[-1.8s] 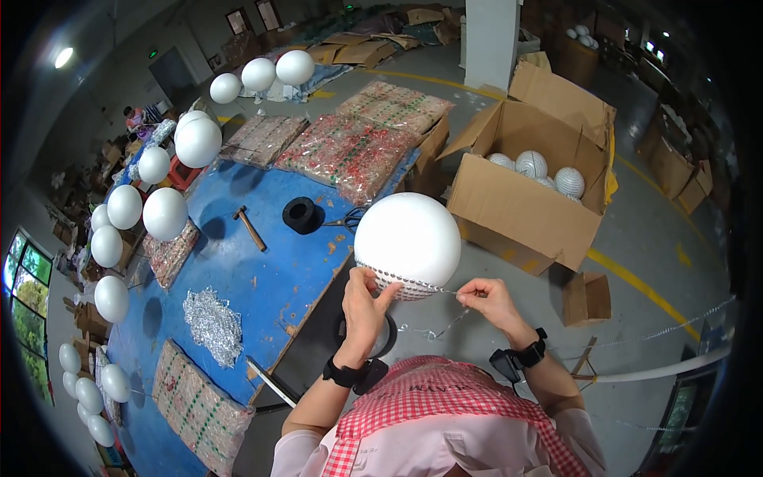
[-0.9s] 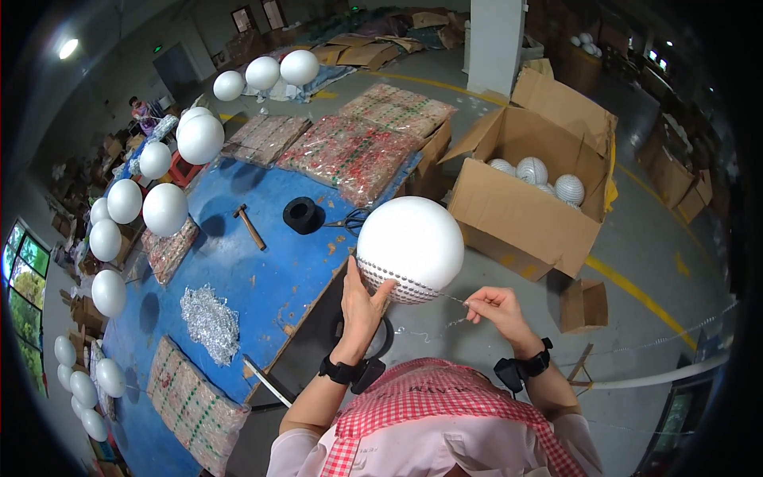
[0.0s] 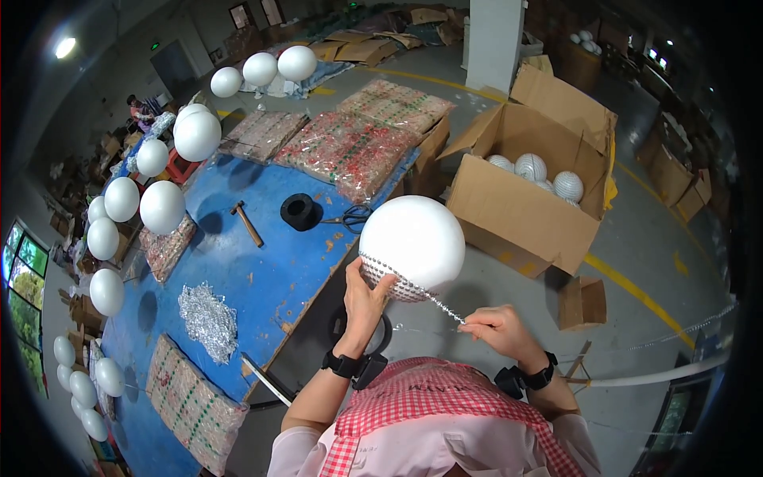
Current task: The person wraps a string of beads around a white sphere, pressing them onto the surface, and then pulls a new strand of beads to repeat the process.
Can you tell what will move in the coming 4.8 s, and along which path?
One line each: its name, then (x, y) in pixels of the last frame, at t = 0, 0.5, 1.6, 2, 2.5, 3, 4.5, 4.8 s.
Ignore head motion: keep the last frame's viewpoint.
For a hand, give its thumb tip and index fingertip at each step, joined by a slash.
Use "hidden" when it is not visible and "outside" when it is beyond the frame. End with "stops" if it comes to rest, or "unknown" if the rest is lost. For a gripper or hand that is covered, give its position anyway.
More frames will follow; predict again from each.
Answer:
silver bead string: (449, 312) (456, 297) (455, 302) (458, 298) (457, 302) (437, 317) (453, 305) (449, 297)
left hand: (393, 277)/(361, 260) (382, 270)/(359, 256) (395, 279)/(356, 256) (411, 287)/(351, 255) (406, 288)/(354, 253) (407, 298)/(359, 256) (383, 280)/(350, 257) (377, 275)/(348, 256)
right hand: (465, 327)/(464, 327) (470, 305)/(469, 308) (472, 310)/(466, 310) (472, 312)/(472, 307) (471, 312)/(472, 304) (449, 305)/(445, 305) (465, 315)/(464, 314) (460, 302)/(458, 301)

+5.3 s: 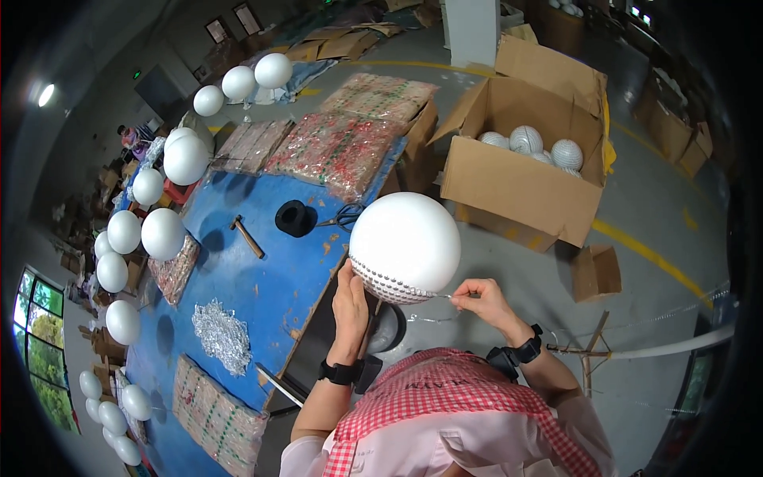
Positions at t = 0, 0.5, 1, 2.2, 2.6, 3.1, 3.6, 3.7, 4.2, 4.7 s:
silver bead string: (442, 296) (449, 300) (452, 296) (440, 297) (432, 292) (434, 290) (424, 290) (423, 290) (420, 286) (445, 292)
left hand: (373, 281)/(349, 260) (398, 287)/(343, 263) (393, 281)/(344, 258) (406, 288)/(344, 256) (407, 287)/(344, 256) (397, 281)/(347, 255) (405, 289)/(357, 257) (405, 288)/(355, 257) (413, 287)/(355, 256) (403, 281)/(343, 256)
right hand: (452, 300)/(453, 301) (459, 309)/(455, 314) (466, 305)/(462, 317) (445, 302)/(444, 298) (435, 300)/(428, 295) (440, 290)/(442, 300) (427, 298)/(428, 288) (425, 296)/(426, 289) (423, 287)/(429, 296) (458, 299)/(461, 300)

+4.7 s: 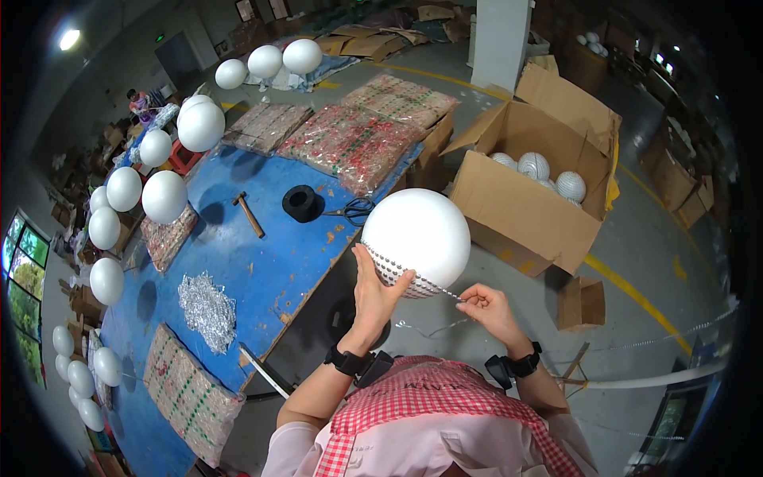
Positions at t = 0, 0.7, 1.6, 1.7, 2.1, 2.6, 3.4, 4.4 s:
silver bead string: (448, 293) (455, 296) (454, 311) (454, 314) (453, 298) stops
left hand: (413, 276)/(356, 244) (401, 271)/(354, 238) (400, 278)/(359, 251) (400, 277)/(359, 250) (387, 269)/(356, 250) (393, 277)/(362, 253) (386, 269)/(343, 252) (367, 265)/(353, 255)
right hand: (461, 301)/(463, 303) (467, 305)/(469, 311) (466, 322)/(469, 328) (468, 327)/(471, 333) (466, 306)/(467, 312) (464, 311)/(466, 316) (464, 303)/(466, 308) (473, 309)/(475, 312)

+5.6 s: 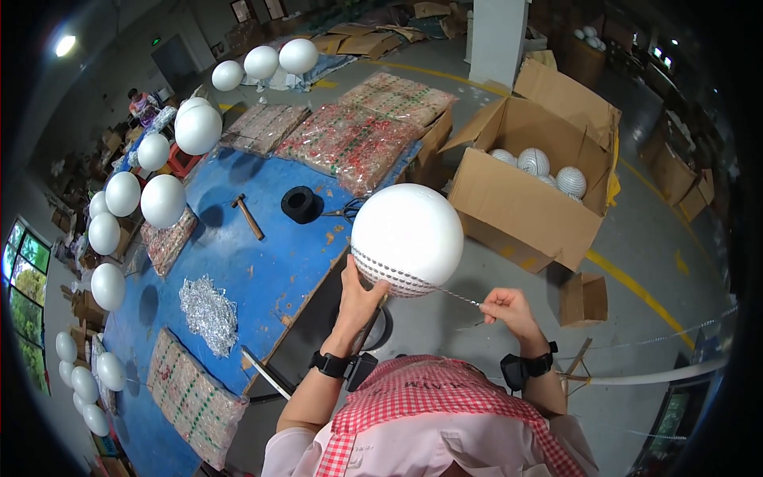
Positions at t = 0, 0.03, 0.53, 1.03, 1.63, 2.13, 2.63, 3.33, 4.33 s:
silver bead string: (461, 298) (462, 299) (466, 296) (467, 292) (467, 290) (472, 296) (474, 289) (476, 300) (474, 308)
left hand: (381, 276)/(351, 252) (382, 276)/(351, 252) (375, 269)/(349, 254) (392, 275)/(353, 254) (387, 270)/(352, 253) (392, 275)/(347, 253) (382, 268)/(356, 254) (395, 276)/(349, 253) (398, 279)/(358, 258)
right hand: (480, 306)/(483, 310) (481, 307)/(484, 310) (490, 305)/(493, 307) (489, 303)/(492, 306) (489, 299)/(491, 301) (497, 312)/(500, 315) (502, 301)/(504, 306) (508, 318)/(509, 325) (501, 332)/(504, 334)

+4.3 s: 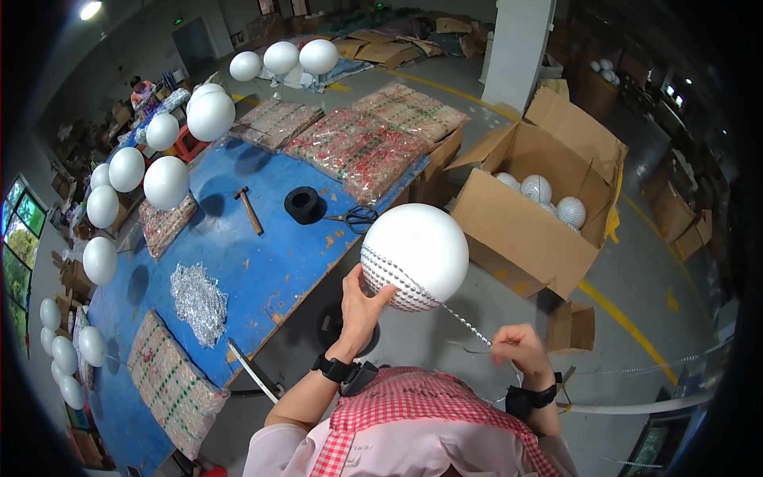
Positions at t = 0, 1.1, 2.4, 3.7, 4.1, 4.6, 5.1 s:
right hand: (492, 351)/(495, 353) (490, 336)/(490, 343) (483, 332)/(484, 336) (482, 331)/(482, 339) (484, 331)/(483, 339) (484, 332)/(484, 340) (481, 341)/(482, 348)

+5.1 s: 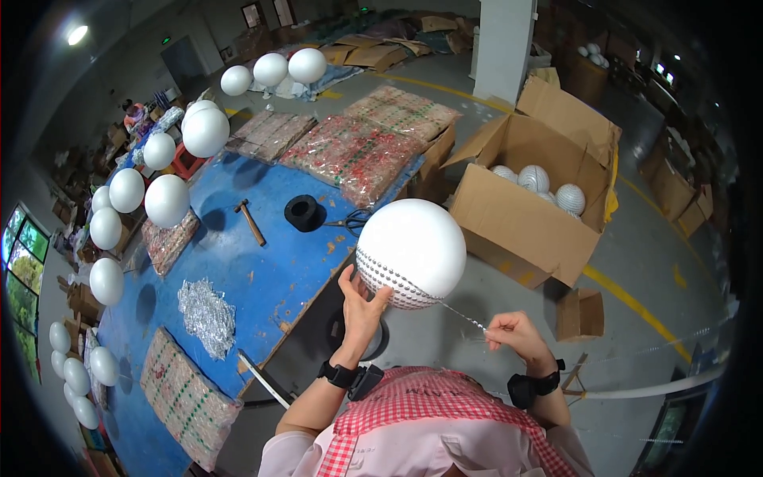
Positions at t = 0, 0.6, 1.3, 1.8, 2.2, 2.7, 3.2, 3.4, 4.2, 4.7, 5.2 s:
silver bead string: (465, 317) (464, 308) (464, 309) (466, 327) (461, 339) (469, 306) (476, 306) (475, 299) (473, 302) (471, 299) (470, 315)
left hand: (386, 288)/(353, 265) (376, 284)/(351, 261) (371, 279)/(352, 266) (385, 283)/(373, 257) (386, 282)/(375, 256) (378, 278)/(366, 252) (396, 287)/(360, 249) (396, 285)/(358, 249) (383, 282)/(354, 258) (383, 277)/(350, 257) (392, 287)/(356, 261)
right hand: (485, 334)/(487, 340) (486, 318)/(487, 329) (489, 323)/(490, 332) (494, 358)/(500, 360) (490, 375)/(490, 373) (492, 317)/(491, 328) (509, 316)/(509, 327) (510, 310)/(508, 320) (496, 312)/(497, 321) (494, 308)/(495, 318) (498, 331)/(499, 340)

